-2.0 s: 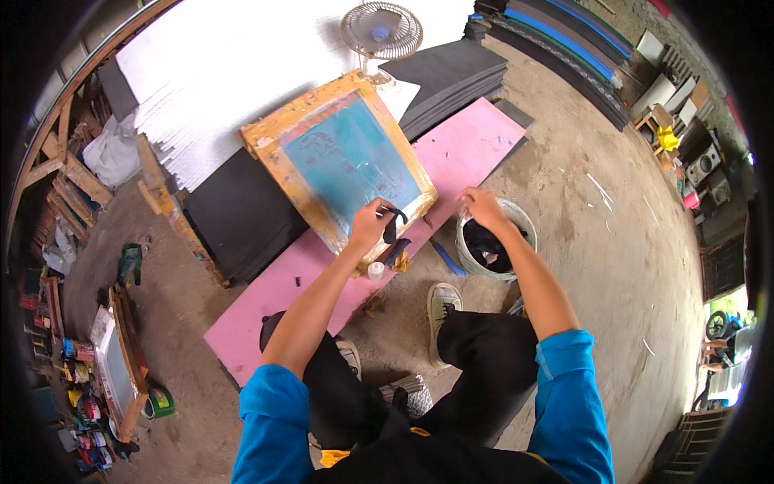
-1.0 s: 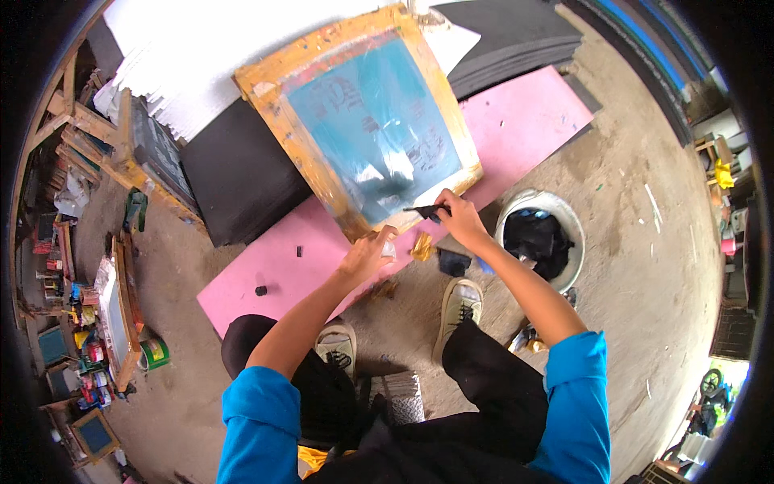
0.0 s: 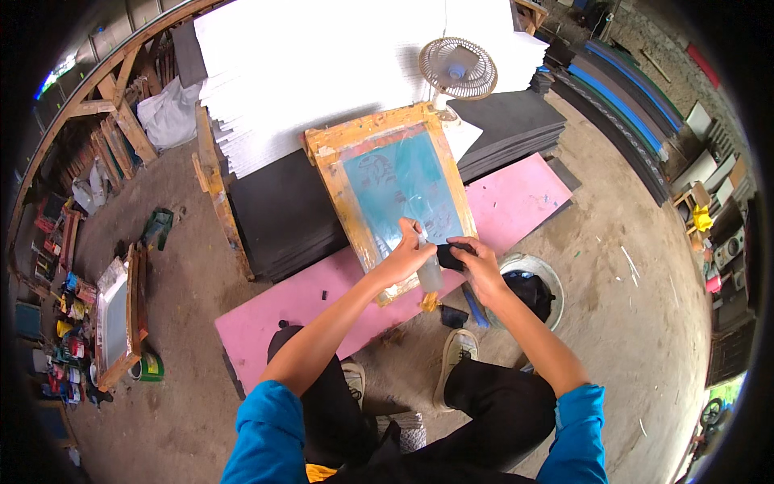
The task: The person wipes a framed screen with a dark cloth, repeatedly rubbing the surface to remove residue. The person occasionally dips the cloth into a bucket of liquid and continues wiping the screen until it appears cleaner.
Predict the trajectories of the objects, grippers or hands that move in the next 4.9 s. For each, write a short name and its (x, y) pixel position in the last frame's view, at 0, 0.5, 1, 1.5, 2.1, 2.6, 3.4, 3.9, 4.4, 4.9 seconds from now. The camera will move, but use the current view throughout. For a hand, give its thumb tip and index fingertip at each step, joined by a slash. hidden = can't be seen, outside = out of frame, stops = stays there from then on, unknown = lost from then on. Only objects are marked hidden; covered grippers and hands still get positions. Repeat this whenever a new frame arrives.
dark wiping cloth: (453, 255) (453, 254) (454, 256) (449, 261) (437, 293) (470, 224) (450, 233) (445, 214) (440, 206) (432, 205)
small clear plastic bottle: (428, 270) (426, 249) (436, 254) (434, 256) (413, 299) stops
left hand: (437, 245)/(418, 230) (447, 248)/(437, 231) (441, 270)/(425, 249) (436, 270)/(421, 254) (419, 307)/(415, 294) (383, 255)/(377, 242) (379, 242)/(379, 234) (379, 244)/(380, 237) stops
right hand: (451, 251)/(448, 239) (459, 240)/(456, 236) (455, 246)/(451, 244) (452, 251)/(449, 250) (440, 284)/(439, 282) (462, 224)/(463, 224) (434, 251)/(443, 234) (431, 233)/(435, 214) (425, 227)/(430, 208) (420, 222)/(423, 203)

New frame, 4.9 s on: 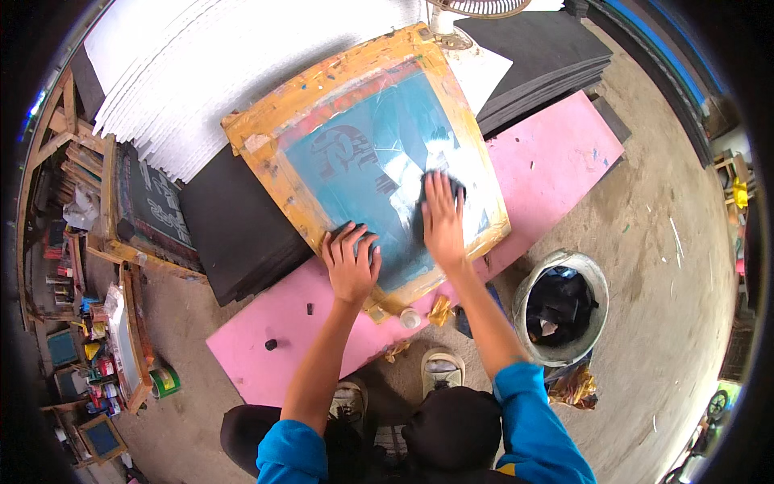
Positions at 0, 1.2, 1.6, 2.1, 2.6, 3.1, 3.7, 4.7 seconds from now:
dark wiping cloth: (444, 189) (440, 229) (446, 223) (448, 143) (459, 133) (457, 135) (462, 198) (456, 136)
left hand: (376, 247)/(374, 238) (373, 246)/(374, 240) (375, 246)/(375, 233) (377, 248)/(379, 219) (377, 245)/(381, 220) (376, 245)/(379, 220) (372, 246)/(376, 223) (375, 246)/(383, 224)
right hand: (428, 204)/(431, 176) (428, 250)/(433, 219) (421, 245)/(448, 212) (411, 173)/(445, 139) (415, 160)/(450, 128) (420, 166)/(445, 134) (436, 217)/(462, 190) (428, 161)/(447, 128)

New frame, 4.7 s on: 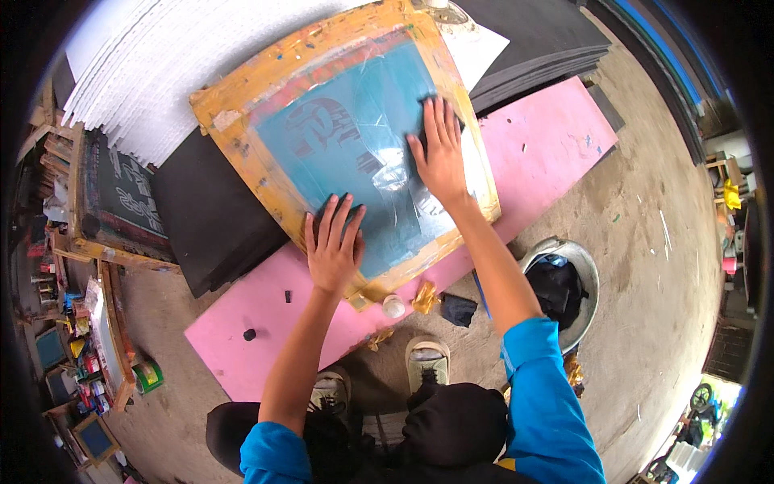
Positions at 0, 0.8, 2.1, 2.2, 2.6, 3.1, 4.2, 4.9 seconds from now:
dark wiping cloth: (440, 114) (419, 152) (444, 234) (459, 206) (437, 236) (426, 224) (420, 161) (456, 221)
right hand: (409, 140)/(431, 106) (380, 187)/(413, 146) (411, 246)/(448, 216) (425, 221)/(465, 195) (399, 257)/(439, 227) (384, 253)/(422, 209) (392, 194)/(417, 153) (426, 240)/(456, 212)

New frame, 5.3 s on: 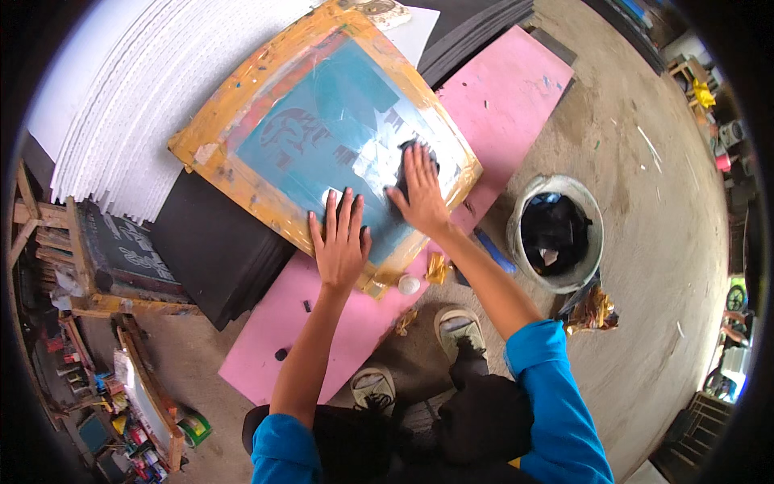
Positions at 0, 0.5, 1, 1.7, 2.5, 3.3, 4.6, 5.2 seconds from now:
dark wiping cloth: (416, 157) (443, 142) (419, 115) (385, 153) (446, 121) (401, 239) (385, 256) (437, 206)
small clear plastic bottle: (409, 284) (409, 284) (409, 284) (409, 284) (409, 284) (409, 284) (322, 306) (328, 301)
left hand: (362, 229)/(356, 197) (361, 245)/(353, 206) (358, 244)/(349, 208) (356, 243)/(346, 212) (358, 245)/(371, 221) (411, 304)/(390, 279) (359, 297)/(334, 284) unknown
right hand: (387, 192)/(411, 151) (407, 173)/(431, 139) (383, 155)/(403, 114) (367, 190)/(376, 146) (411, 161)/(436, 128) (420, 264)/(399, 240) (377, 287)/(387, 248) (407, 229)/(437, 203)

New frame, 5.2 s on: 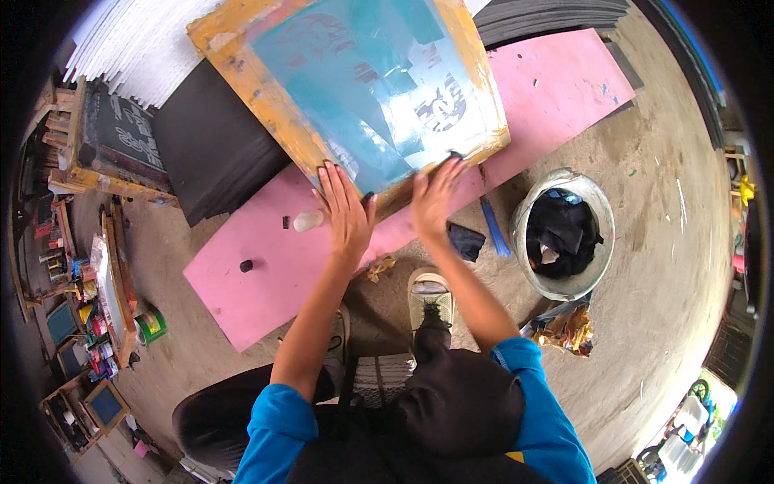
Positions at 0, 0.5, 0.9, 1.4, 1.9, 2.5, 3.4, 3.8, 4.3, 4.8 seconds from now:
dark wiping cloth: (451, 161) (486, 116) (424, 146) (491, 128) (482, 123) (482, 108) outside (449, 52) (333, 55) (339, 24)
right hand: (412, 174)/(453, 159) (450, 125)/(489, 115) (394, 171)/(430, 140) (457, 140)/(492, 124) (443, 144)/(476, 119) (461, 125)/(475, 104) (413, 14)/outside (434, 76)/(447, 46) (344, 102)/(344, 62) (339, 64)/(349, 27)

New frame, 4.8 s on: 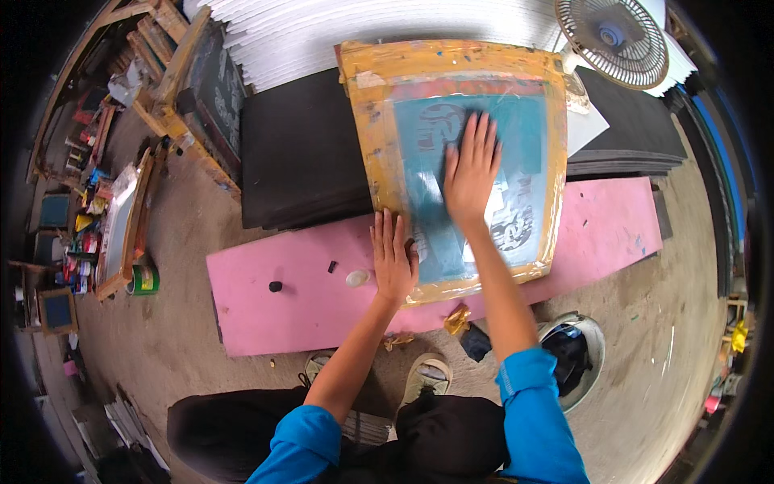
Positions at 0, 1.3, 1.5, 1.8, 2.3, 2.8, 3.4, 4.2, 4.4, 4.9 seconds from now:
dark wiping cloth: (478, 126) (464, 262) (457, 280) (494, 290) (501, 297) stops
dark folded cloth: (475, 342) (475, 342) (475, 342) (475, 342) (475, 342) (477, 345) (512, 342) (546, 208) (503, 223) (503, 205)
left hand: (412, 245)/(398, 216) (431, 266)/(442, 232) (429, 278)/(449, 250) (417, 299)/(445, 271) (471, 328)/(485, 313) (467, 340)/(481, 326) (506, 332)/(513, 325) (429, 219)/(433, 190) (426, 219)/(430, 192) (428, 221)/(430, 197)
right hand: (452, 153)/(477, 125) (434, 277)/(463, 254) (437, 304)/(450, 275) (485, 304)/(491, 282) (555, 346)/(554, 338) (510, 358)/(517, 351) (510, 335)/(524, 322) (516, 209)/(550, 198) (473, 235)/(503, 216) (474, 210)/(506, 189)

